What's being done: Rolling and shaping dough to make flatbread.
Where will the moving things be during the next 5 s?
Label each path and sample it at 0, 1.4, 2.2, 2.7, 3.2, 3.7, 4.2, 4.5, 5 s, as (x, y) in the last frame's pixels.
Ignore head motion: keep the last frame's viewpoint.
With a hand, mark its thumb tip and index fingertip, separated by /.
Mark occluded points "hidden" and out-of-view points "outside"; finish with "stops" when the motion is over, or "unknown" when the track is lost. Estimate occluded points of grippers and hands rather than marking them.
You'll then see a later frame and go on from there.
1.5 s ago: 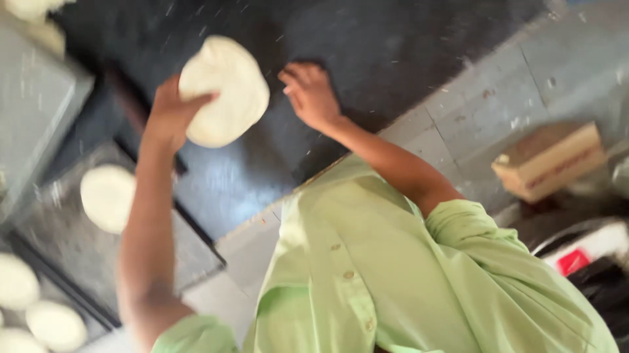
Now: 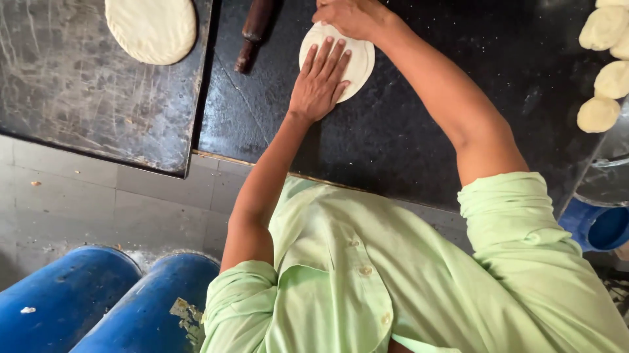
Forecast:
round flat dough disc with crimped edge: (337, 59) (342, 56) (339, 57) (336, 53) (338, 50) (336, 41) stops
left hand: (348, 81)/(348, 50) (353, 78)/(354, 47) (356, 79)/(356, 47) (356, 83)/(363, 56) (361, 87)/(366, 56) (360, 100)/(361, 56) (358, 100)/(362, 58) (354, 102)/(358, 58) (355, 107)/(363, 60)
right hand: (323, 17)/(309, 9) (367, 33)/(347, 20) (352, 32)/(347, 21) (358, 38)/(350, 16) (364, 32)/outside (363, 28)/outside (367, 38)/(359, 28) (360, 43)/(353, 30) (359, 43)/(357, 31)

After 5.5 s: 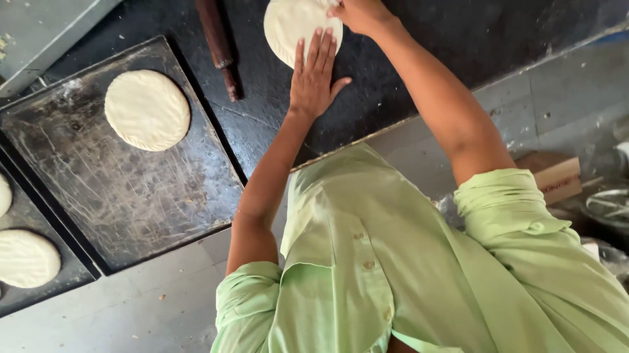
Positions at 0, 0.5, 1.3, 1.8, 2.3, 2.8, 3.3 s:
round flat dough disc with crimped edge: (303, 29) (303, 30) (304, 28) (307, 22) (310, 36) (308, 47) (346, 28)
left hand: (351, 78)/(332, 36) (352, 89)/(336, 43) (359, 93)/(340, 41) (360, 96)/(343, 43) (298, 8)/outside (321, 31)/(294, 9) (344, 26)/(327, 2)
right hand: (332, 19)/(333, 5) (334, 24)/outside (334, 28)/(332, 18) (338, 26)/(339, 8) (386, 51)/(385, 41) (396, 68)/(398, 54) (409, 59)/(415, 37)

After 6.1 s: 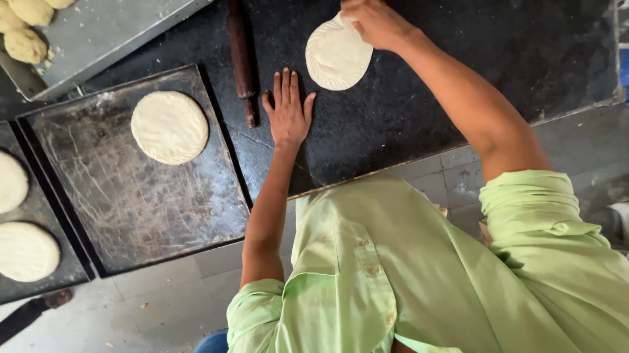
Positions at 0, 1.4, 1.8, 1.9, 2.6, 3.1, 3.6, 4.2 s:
round flat dough disc with crimped edge: (339, 54) (334, 49) (332, 46) (333, 49) (333, 40) (342, 36) (307, 43) (309, 43)
left hand: (312, 93)/(292, 72) (312, 89)/(290, 67) (311, 90)/(289, 67) (311, 90)/(289, 68) (315, 83)/(293, 61) (315, 74)/(294, 51) (307, 24)/(273, 12) (310, 37)/(298, 4)
right hand: (355, 23)/(342, 20) (352, 27)/(345, 19) (348, 25)/(348, 12) (348, 29)/(347, 20) (363, 31)/(353, 22) (367, 25)/(358, 15) (356, 53)/(357, 39) (348, 53)/(347, 39)

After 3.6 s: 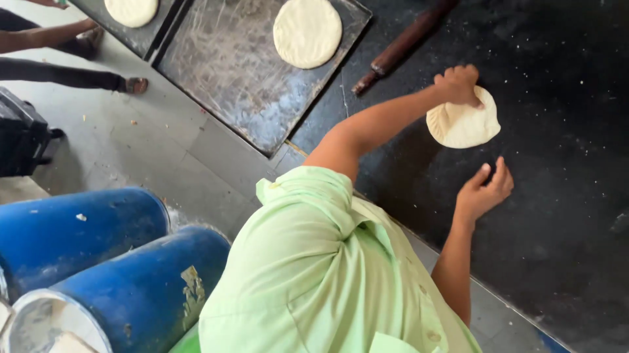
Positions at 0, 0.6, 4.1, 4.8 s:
round flat dough disc with crimped edge: (463, 118) (464, 120) (442, 123) (438, 127)
left hand: (482, 110)/(474, 77) (471, 118)/(492, 94) (428, 138)/(447, 115) (428, 138)/(446, 116)
right hand: (488, 163)/(500, 157) (482, 156)/(493, 150) (464, 120)/(472, 106) (462, 127)/(465, 119)

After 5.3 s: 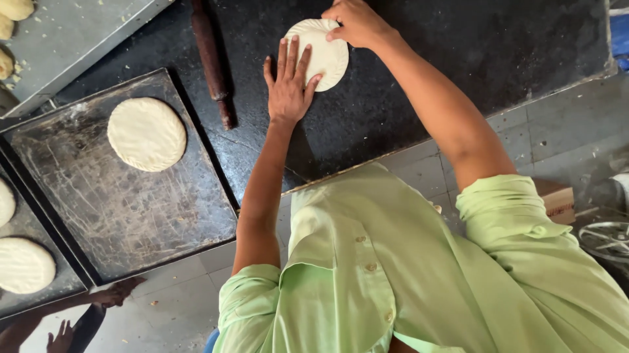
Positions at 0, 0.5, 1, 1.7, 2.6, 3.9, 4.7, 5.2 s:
round flat dough disc with crimped edge: (316, 55) (315, 56) (316, 56) (316, 55) (314, 55) (317, 54) (329, 60) (329, 60)
left hand: (320, 77)/(308, 48) (319, 75)/(308, 45) (320, 75)/(308, 46) (319, 74)/(309, 47) (318, 74)/(308, 46) (321, 73)/(311, 45) (286, 91)/(278, 76) (263, 92)/(267, 81)
right hand: (329, 39)/(323, 18) (334, 35)/(330, 17) (339, 39)/(333, 22) (339, 42)/(336, 23) (338, 48)/(335, 43) (338, 61)/(340, 53) unknown

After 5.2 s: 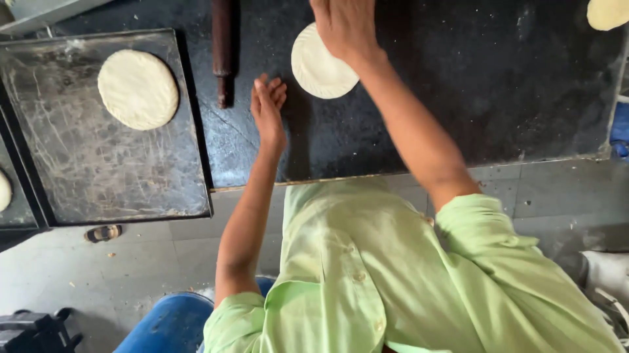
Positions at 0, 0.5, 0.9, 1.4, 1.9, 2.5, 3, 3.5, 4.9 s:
round flat dough disc with crimped edge: (325, 61) (322, 59) (359, 45) (374, 38) (379, 46) (377, 47) (377, 51) (369, 43) (382, 25)
left hand: (256, 78)/(264, 69) (314, 48)/(299, 36) (349, 45)/(344, 6) (359, 47)/(344, 32) (334, 9)/outside (378, 23)/(376, 6) (371, 13)/outside (340, 72)/(346, 56) outside
right hand: (306, 3)/(314, 4) (359, 16)/(360, 5) (370, 39)/(372, 22) (382, 11)/outside (383, 28)/(387, 2) (368, 87)/(381, 41) (349, 56)/(349, 36) (349, 54)/(353, 53) (393, 24)/(395, 28)

